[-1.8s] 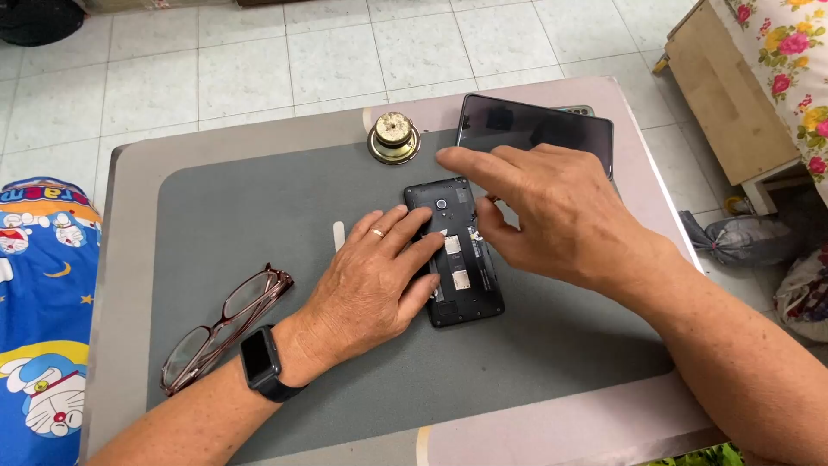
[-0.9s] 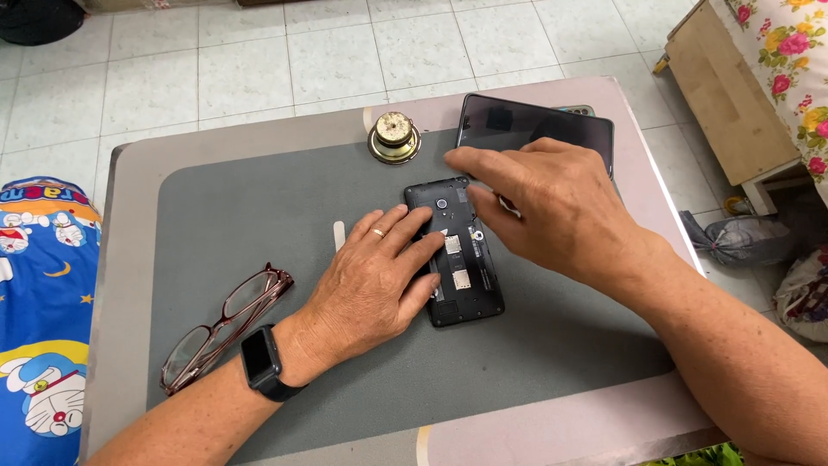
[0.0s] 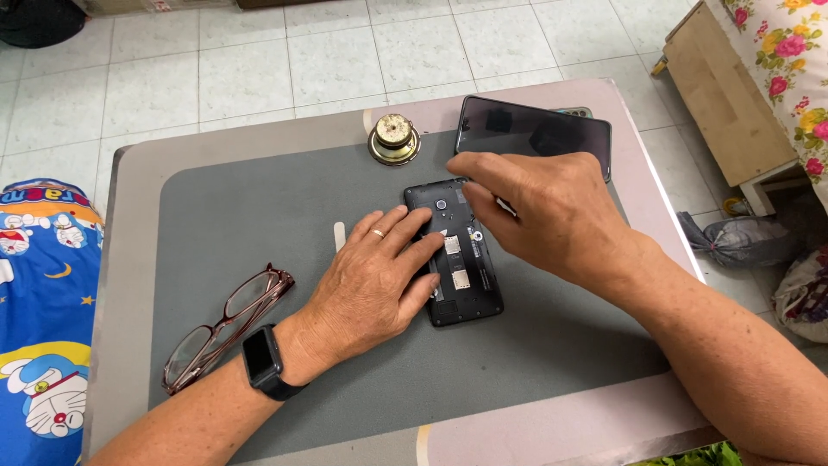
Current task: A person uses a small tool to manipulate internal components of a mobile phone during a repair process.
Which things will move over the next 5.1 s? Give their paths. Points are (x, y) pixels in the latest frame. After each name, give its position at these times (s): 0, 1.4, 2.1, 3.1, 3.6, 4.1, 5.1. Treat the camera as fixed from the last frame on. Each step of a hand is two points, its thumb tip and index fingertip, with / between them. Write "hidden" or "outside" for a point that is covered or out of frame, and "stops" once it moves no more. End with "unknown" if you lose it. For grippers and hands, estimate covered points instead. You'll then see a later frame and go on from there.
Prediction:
small precision screwdriver: (498, 201) (479, 208) (478, 209) (503, 203) (504, 204) (478, 209) (479, 165)
right hand: (475, 181)/(459, 168) (495, 181)/(453, 161) (495, 181)/(459, 161) (487, 181)/(456, 169) (485, 178)/(457, 169) (494, 188)/(451, 166) (482, 125)/(457, 116)

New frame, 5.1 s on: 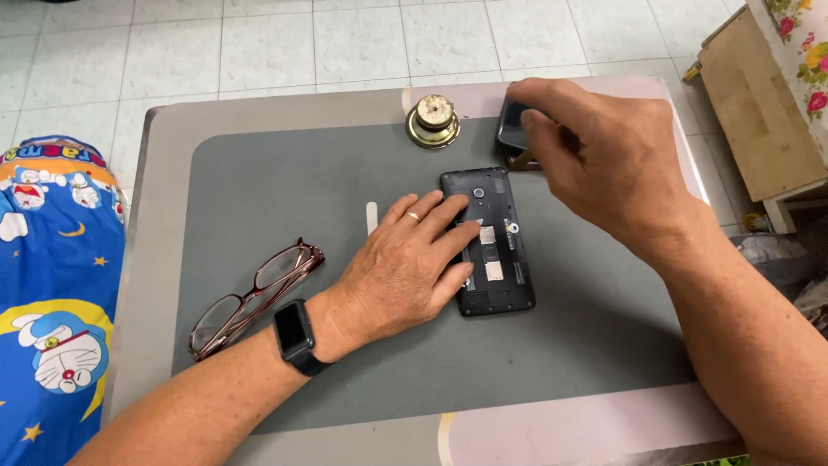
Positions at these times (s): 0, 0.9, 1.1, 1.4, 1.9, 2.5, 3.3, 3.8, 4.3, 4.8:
black phone with back cover removed: (488, 242) (488, 242) (488, 242) (488, 242) (488, 242) (430, 290) (435, 277) stops
small precision screwdriver: (530, 153) (531, 150) (530, 151) (530, 151) (531, 150) (516, 148) (467, 181) (462, 180) (454, 190) (472, 178)
left hand: (466, 264)/(474, 229) (468, 265)/(476, 228) (468, 265)/(476, 227) (468, 264)/(475, 227) (517, 237)/(464, 183) (469, 268)/(422, 211) (460, 320)/(415, 228) (451, 315)/(418, 231) (441, 313)/(421, 238) (438, 312)/(423, 238)
right hand: (539, 111)/(514, 99) (538, 111)/(518, 93) (542, 112)/(521, 93) (540, 111)/(519, 94) (537, 108)/(517, 88) (530, 97)/(506, 68) (486, 132)/(444, 127) (478, 134)/(440, 131) (471, 148)/(434, 137) (470, 157)/(432, 138)

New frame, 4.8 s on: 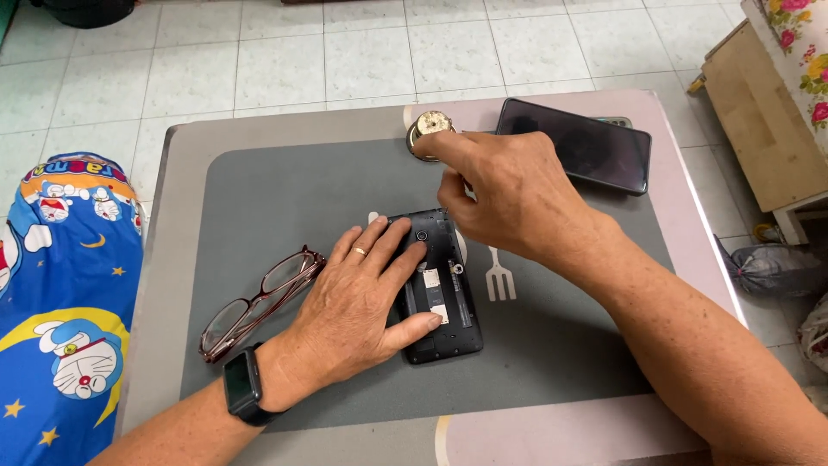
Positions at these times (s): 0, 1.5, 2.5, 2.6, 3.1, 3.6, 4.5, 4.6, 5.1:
left hand: (436, 318)/(421, 247) (437, 320)/(424, 248) (436, 319)/(423, 249) (438, 319)/(423, 249) (388, 276)/(385, 232) (247, 262)/(262, 256) (430, 318)/(426, 263) stops

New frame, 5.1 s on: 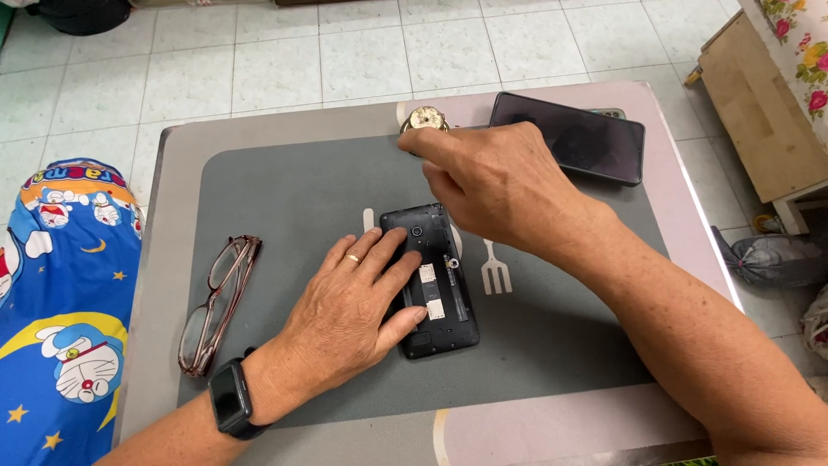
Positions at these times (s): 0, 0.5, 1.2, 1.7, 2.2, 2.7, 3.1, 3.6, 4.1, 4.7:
right hand: (443, 156)/(408, 144) (428, 160)/(416, 147) (444, 165)/(405, 149) (445, 171)/(396, 135) (447, 173)/(397, 145) (449, 186)/(392, 166) (445, 182)/(395, 170) (439, 167)/(393, 165) (429, 158)/(418, 152) (449, 170)/(406, 151)

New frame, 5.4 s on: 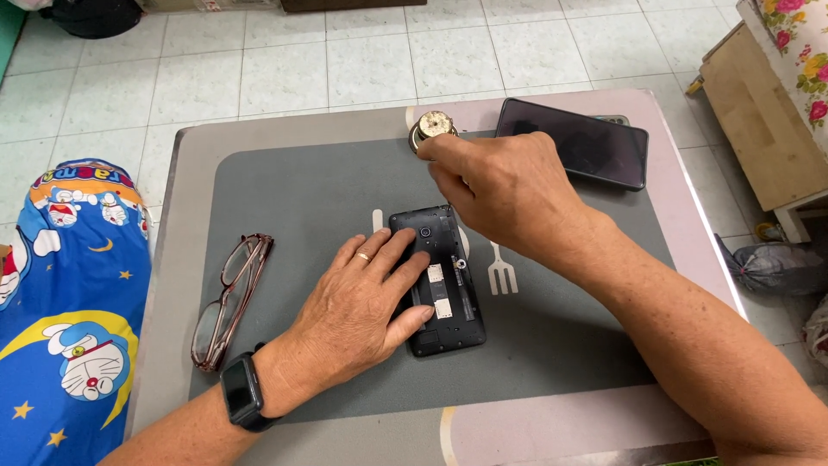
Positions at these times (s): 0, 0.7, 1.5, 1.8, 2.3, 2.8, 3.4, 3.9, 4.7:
left hand: (428, 309)/(424, 258) (428, 309)/(424, 257) (428, 309)/(424, 258) (428, 310)/(424, 258) (429, 309)/(425, 257) (427, 309)/(423, 259) (425, 309)/(419, 261) (422, 308)/(417, 260) (406, 260)/(401, 228)
right hand: (446, 157)/(431, 157) (438, 163)/(440, 175) (461, 173)/(411, 150) (448, 163)/(417, 153) (459, 168)/(413, 153) (461, 177)/(412, 150) (450, 163)/(425, 153) (452, 161)/(426, 167) (458, 156)/(440, 150)

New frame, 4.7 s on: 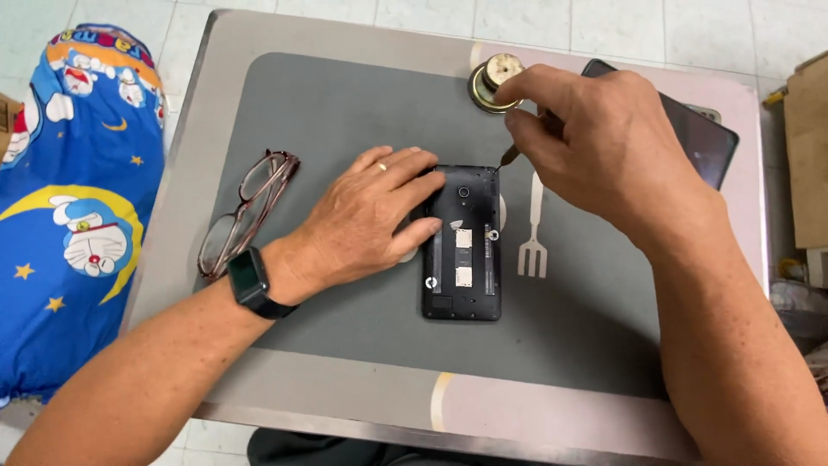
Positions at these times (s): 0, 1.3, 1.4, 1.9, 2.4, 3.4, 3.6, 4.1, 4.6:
black phone with back cover removed: (462, 242) (462, 242) (462, 242) (462, 242) (462, 242) (462, 242) (475, 258) (469, 260) (465, 256)
small precision screwdriver: (520, 146) (515, 154) (517, 146) (537, 139) (526, 146) (530, 171) stops
left hand: (436, 217)/(439, 182) (444, 200)/(450, 165) (442, 206)/(450, 167) (437, 200)/(451, 166) (437, 193)/(453, 167) (460, 240)/(453, 170) (504, 351)/(498, 237) (488, 331)/(510, 281) (463, 277)/(436, 171)
right hand: (528, 115)/(508, 103) (540, 125)/(528, 68) (531, 116)/(533, 66) (528, 107)/(513, 85) (522, 116)/(531, 77) (541, 145)/(523, 99) (539, 146)/(532, 86) (531, 129)/(531, 102) (538, 128)/(534, 115)

